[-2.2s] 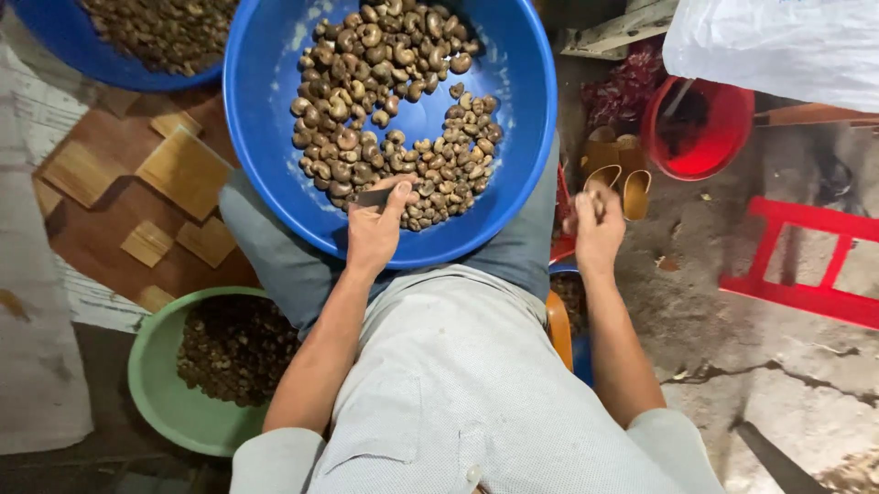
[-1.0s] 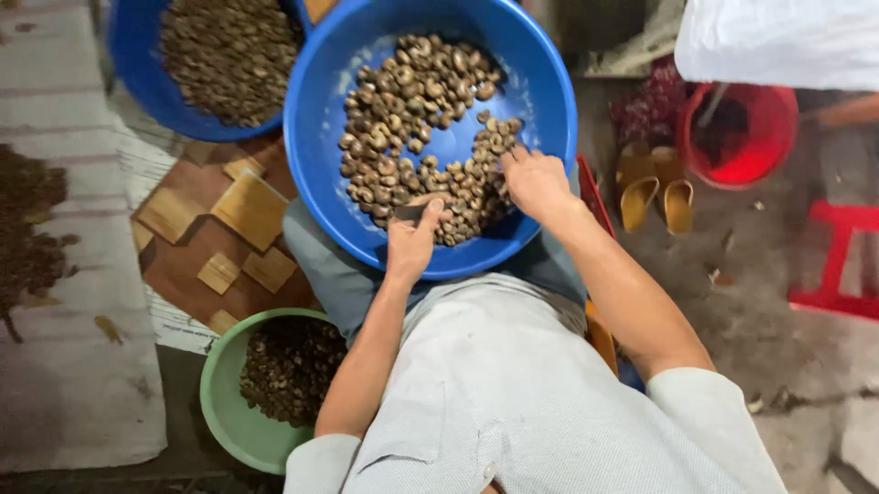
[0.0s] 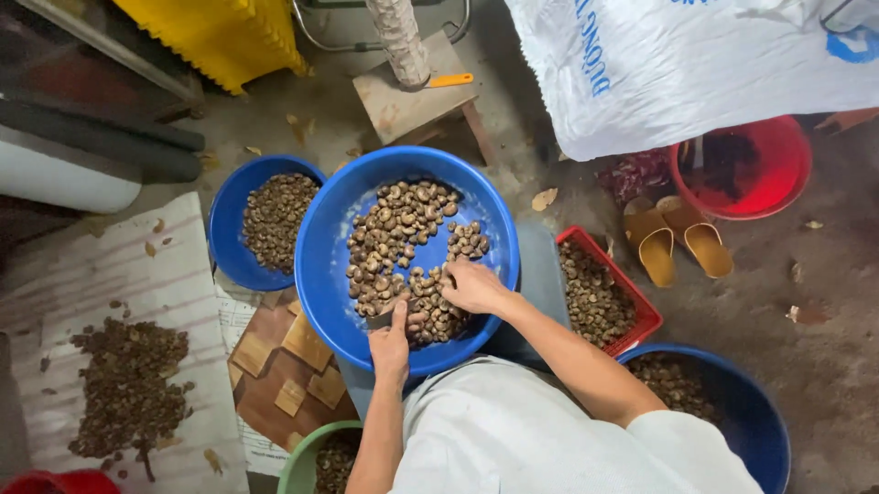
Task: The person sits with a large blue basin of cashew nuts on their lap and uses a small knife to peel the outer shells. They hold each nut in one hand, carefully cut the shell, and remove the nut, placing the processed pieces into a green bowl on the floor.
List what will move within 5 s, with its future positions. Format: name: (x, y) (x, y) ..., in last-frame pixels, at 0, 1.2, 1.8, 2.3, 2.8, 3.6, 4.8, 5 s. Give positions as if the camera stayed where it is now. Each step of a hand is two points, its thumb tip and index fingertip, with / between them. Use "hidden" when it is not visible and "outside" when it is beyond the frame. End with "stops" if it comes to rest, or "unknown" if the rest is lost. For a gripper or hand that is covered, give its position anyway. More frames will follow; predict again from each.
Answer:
left hand: (400, 302)/(407, 296) (417, 306)/(424, 297) stops
right hand: (447, 287)/(449, 278) (434, 304)/(425, 280) (441, 309)/(428, 286) (440, 309)/(427, 288) (444, 303)/(433, 283) (438, 310)/(433, 287) (434, 299)/(426, 284) (436, 299)/(423, 286)

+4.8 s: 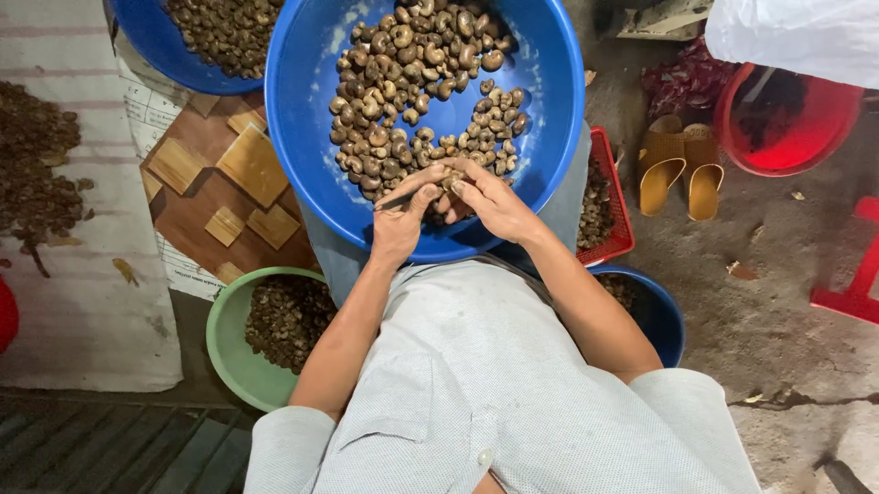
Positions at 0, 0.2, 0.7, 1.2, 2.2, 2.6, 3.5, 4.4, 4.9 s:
small dark knife: (400, 200) (397, 200) (395, 201) (393, 193) (385, 185) (332, 189) (349, 185) (380, 190) (376, 189)
left hand: (432, 186)/(441, 171) (431, 188)/(439, 176) (431, 189)/(439, 177) (420, 179)/(431, 168) (406, 173)/(420, 159) (345, 167)/(356, 143) (362, 170)/(374, 148) (405, 176)/(423, 161) (402, 176)/(416, 161)
right hand: (458, 181)/(446, 159) (460, 182)/(443, 160) (466, 179)/(446, 161) (468, 175)/(455, 159) (625, 275)/(635, 270) (489, 132)/(480, 111) (442, 163)/(434, 140) (440, 175)/(429, 152) (437, 181)/(427, 159)

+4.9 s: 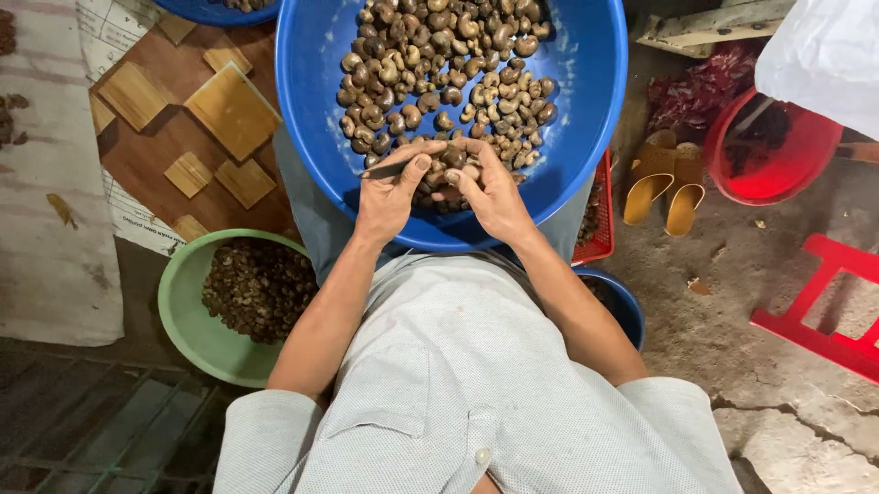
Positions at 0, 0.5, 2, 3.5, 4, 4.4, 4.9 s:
left hand: (421, 160)/(438, 147) (424, 162)/(439, 146) (429, 170)/(441, 149) (434, 170)/(447, 163) (425, 162)/(439, 151) (420, 162)/(433, 155) (414, 158)/(427, 150)

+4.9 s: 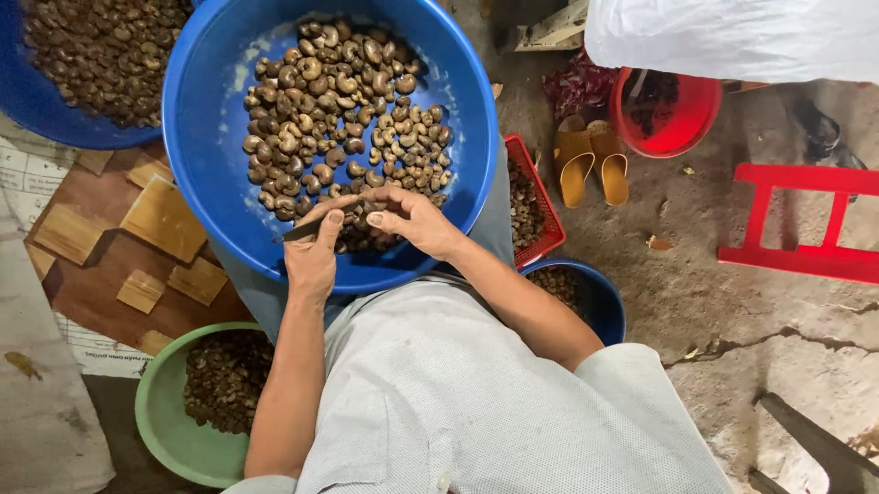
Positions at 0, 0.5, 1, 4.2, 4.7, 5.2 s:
cashew nut: (368, 209) (513, 208) hidden hidden hidden hidden
left hand: (333, 210)/(345, 198) (322, 207)/(334, 195) (329, 209)/(339, 198) (325, 199)/(340, 192) (311, 198)/(310, 173) (307, 199)/(317, 173)
right hand: (375, 217)/(366, 197) (514, 209)/(503, 190) (553, 300)/(569, 296) outside (363, 170)/(355, 156) (360, 163)/(354, 154)

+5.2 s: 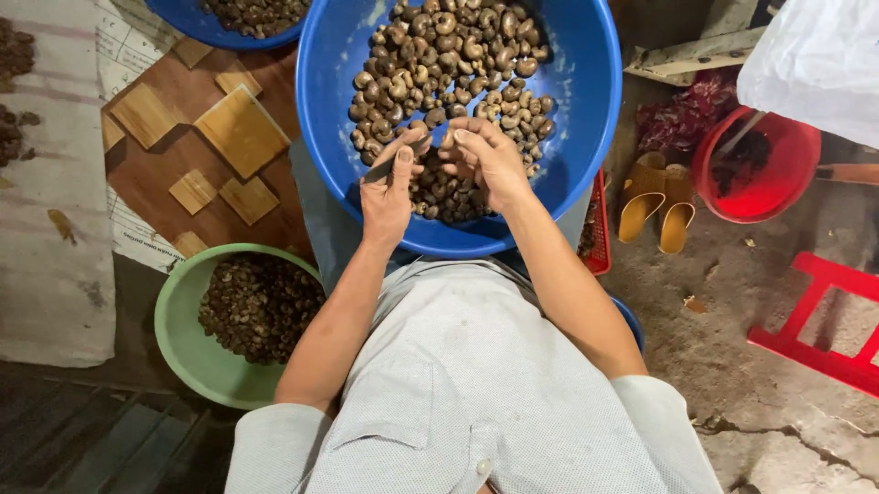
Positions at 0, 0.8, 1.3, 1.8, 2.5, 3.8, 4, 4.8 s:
small dark knife: (385, 167) (398, 176) (398, 177) (391, 174) (395, 178) (398, 177) (399, 178) (392, 175)
cashew nut: (448, 140) (452, 161) stops
left hand: (404, 151)/(419, 129) (424, 164)/(442, 155) (423, 161)/(439, 152) stops
right hand: (459, 133)/(454, 123) (460, 165)/(456, 144) (456, 171)/(450, 149) (453, 170)/(455, 152) (457, 161)/(456, 148) (456, 164)/(456, 144) (458, 161)/(454, 142) (455, 167)/(449, 148)

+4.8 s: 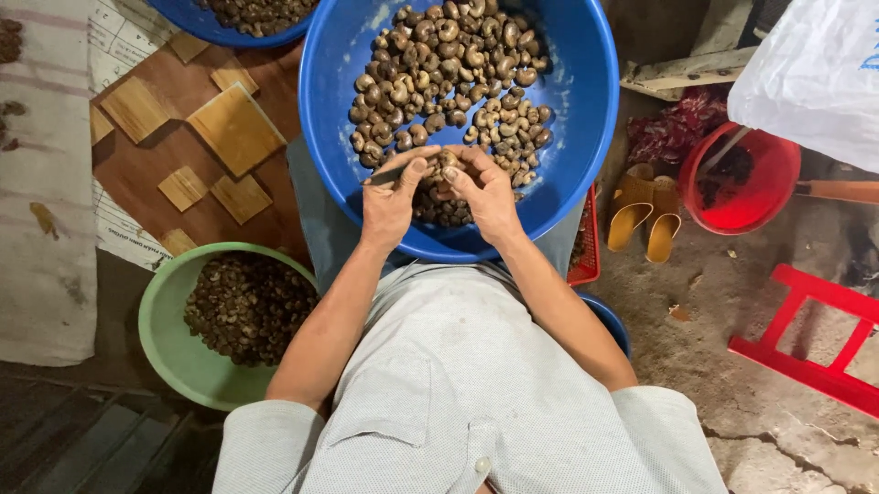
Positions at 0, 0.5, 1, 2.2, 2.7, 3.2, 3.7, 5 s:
small dark knife: (390, 176) (400, 178) (401, 168) (409, 173) (405, 167) (400, 170) (397, 172) (405, 176)
cashew nut: (446, 162) (447, 169) (467, 167) hidden hidden hidden hidden hidden
cashew nut: hidden hidden hidden hidden hidden hidden (460, 150) (455, 173)
right hand: (452, 171)/(447, 152) (448, 175)/(451, 153) (470, 178)/(469, 161) (598, 304)/(599, 308) (627, 214)/(632, 202) (462, 131)/(459, 115) (467, 154)/(460, 139) (460, 185)/(457, 154)

